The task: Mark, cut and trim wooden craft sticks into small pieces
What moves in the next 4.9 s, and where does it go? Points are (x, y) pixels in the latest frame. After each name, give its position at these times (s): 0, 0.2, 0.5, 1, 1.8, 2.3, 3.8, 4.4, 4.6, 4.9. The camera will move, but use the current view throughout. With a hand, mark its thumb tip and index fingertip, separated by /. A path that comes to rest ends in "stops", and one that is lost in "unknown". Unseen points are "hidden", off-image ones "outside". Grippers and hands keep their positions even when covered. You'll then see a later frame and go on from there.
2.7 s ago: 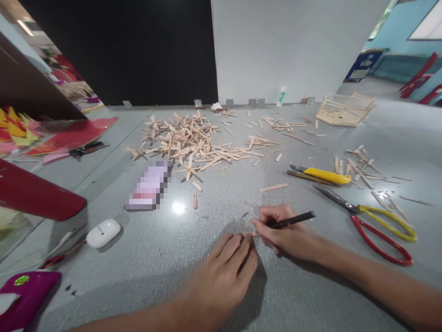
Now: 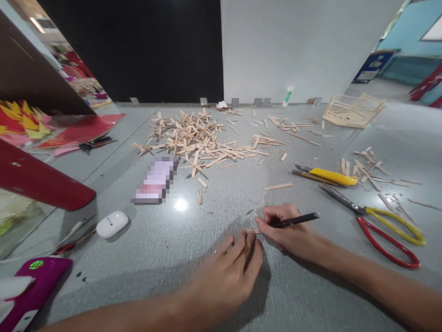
black pen: (296, 220) (295, 220) (296, 220) (296, 220) (297, 220) (296, 218) (288, 214) (288, 214) (289, 215) (299, 214)
left hand: (250, 265)/(258, 244) (250, 264)/(258, 243) (251, 265)/(258, 244) (249, 265)/(257, 244) (248, 264)/(258, 244) (248, 263)/(258, 245) (250, 266)/(258, 245) (250, 266)/(259, 244) (250, 267)/(258, 245) (246, 261)/(255, 253)

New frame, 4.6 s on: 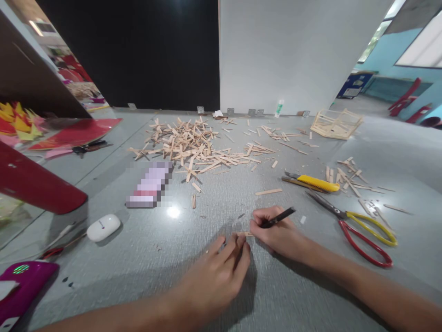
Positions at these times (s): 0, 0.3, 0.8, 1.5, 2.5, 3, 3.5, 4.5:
black pen: (278, 219) (286, 217) (260, 196) (243, 169) stops
large yellow utility knife: (314, 183) (314, 183) (314, 183) (316, 173) (301, 213) (304, 228) (305, 232) (310, 251)
wooden craft stick: (246, 234) (247, 236) (255, 235) (252, 247) (255, 239) (258, 240) stops
left hand: (240, 269)/(248, 247) (236, 264)/(245, 256) (224, 262)/(243, 239) (227, 242)/(241, 244) (261, 295)/(266, 253) (258, 289)/(267, 253) (256, 282)/(266, 251) (250, 274)/(268, 250)
right hand: (252, 227)/(268, 234) (249, 221)/(264, 234) (289, 191)/(276, 185) (315, 175)/(320, 178) (269, 223)/(272, 226) (260, 227)/(257, 228) (258, 230)/(256, 233) (260, 229)/(262, 246)

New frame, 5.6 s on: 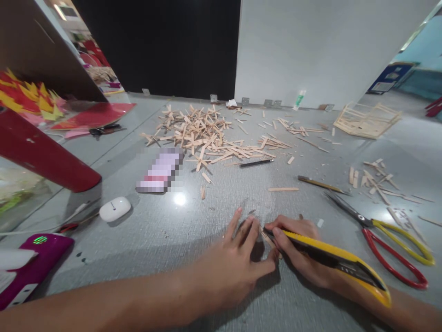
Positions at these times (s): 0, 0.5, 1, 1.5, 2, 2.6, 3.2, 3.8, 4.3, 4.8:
right hand: (271, 227)/(272, 244) (273, 234)/(274, 251) (273, 225)/(272, 242) (271, 226)/(268, 240) (272, 232)/(276, 251) (277, 229)/(271, 238) (271, 229)/(267, 236) (270, 228)/(270, 240) (271, 233)/(273, 247) (275, 227)/(278, 246)

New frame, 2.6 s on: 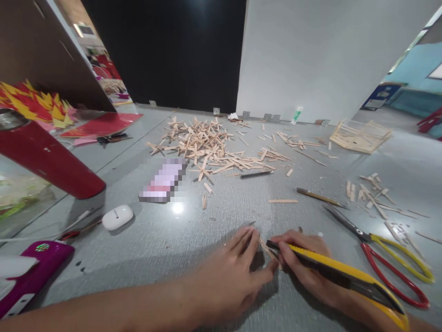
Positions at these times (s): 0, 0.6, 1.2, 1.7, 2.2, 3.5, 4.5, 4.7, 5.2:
large yellow utility knife: (336, 271) (324, 265) (323, 265) (325, 277) (334, 271) (322, 269) (334, 265) (326, 261) (323, 260)
right hand: (276, 241)/(270, 250) (271, 241)/(267, 249) (270, 240)/(270, 252) (271, 245)/(273, 259) (275, 239)/(278, 259) (270, 241)/(271, 257) (274, 238)/(280, 259) (272, 237)/(276, 255) (270, 236)/(276, 256)

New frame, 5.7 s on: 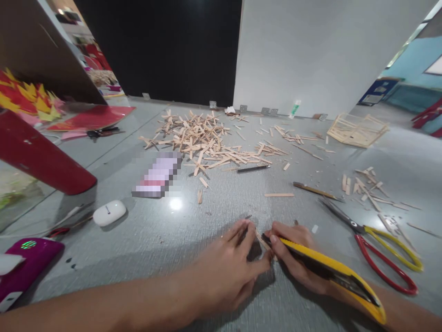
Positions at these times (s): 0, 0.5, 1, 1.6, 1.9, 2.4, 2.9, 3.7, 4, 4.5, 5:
large yellow utility knife: (325, 267) (334, 261) (322, 258) (321, 268) (324, 269) (328, 275) (361, 215) (355, 211) stops
slim gold craft knife: (317, 191) (317, 191) (317, 191) (317, 191) (317, 191) (317, 191) (317, 191) (289, 208) (294, 212) (276, 249) (273, 251)
wooden craft stick: (263, 244) (264, 243) (264, 245) (263, 245) (262, 244) (252, 253) (252, 227) (251, 245) (249, 239) (251, 246) (251, 246)
wooden craft stick: (279, 195) (279, 195) (279, 195) (279, 195) (279, 195) (279, 195) (279, 195) (278, 211) (282, 209) stops
left hand: (255, 281)/(272, 254) (254, 282)/(274, 255) (253, 284)/(272, 256) (251, 279)/(272, 251) (248, 273)/(272, 249) (237, 244)/(244, 239) (238, 229)/(237, 242) (243, 244)/(238, 254) (245, 238)/(236, 254) (243, 241)/(236, 261) (243, 242)/(235, 260)
right hand: (269, 237)/(279, 255) (271, 233)/(275, 251) (267, 235)/(270, 248) (265, 238)/(275, 254) (267, 238)/(279, 256) (286, 235)/(274, 230) (350, 200)/(360, 202) (292, 204)/(294, 212) (301, 217)/(294, 220) (290, 259)/(277, 264) (303, 262)/(277, 262)

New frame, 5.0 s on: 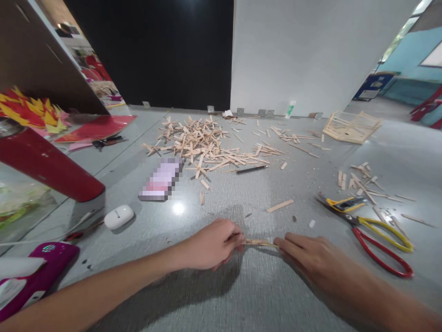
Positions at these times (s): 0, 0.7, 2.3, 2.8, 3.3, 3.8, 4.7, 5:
slim gold craft knife: (272, 245) (269, 245) (261, 242) (262, 232) (263, 221) (261, 228) (267, 225) (263, 233)
wooden craft stick: (251, 242) (252, 242) (251, 241) (247, 239) (244, 209) (235, 202) (246, 201) (247, 203)
left hand: (244, 238)/(237, 255) (244, 238)/(237, 256) (236, 244)/(235, 262) (233, 245)/(235, 260) (234, 213)/(245, 235) (242, 219)/(240, 237) (235, 224)/(237, 234) (233, 223)/(237, 236)
right hand: (301, 255)/(277, 256) (308, 259)/(277, 259) (274, 240)/(268, 247) unknown

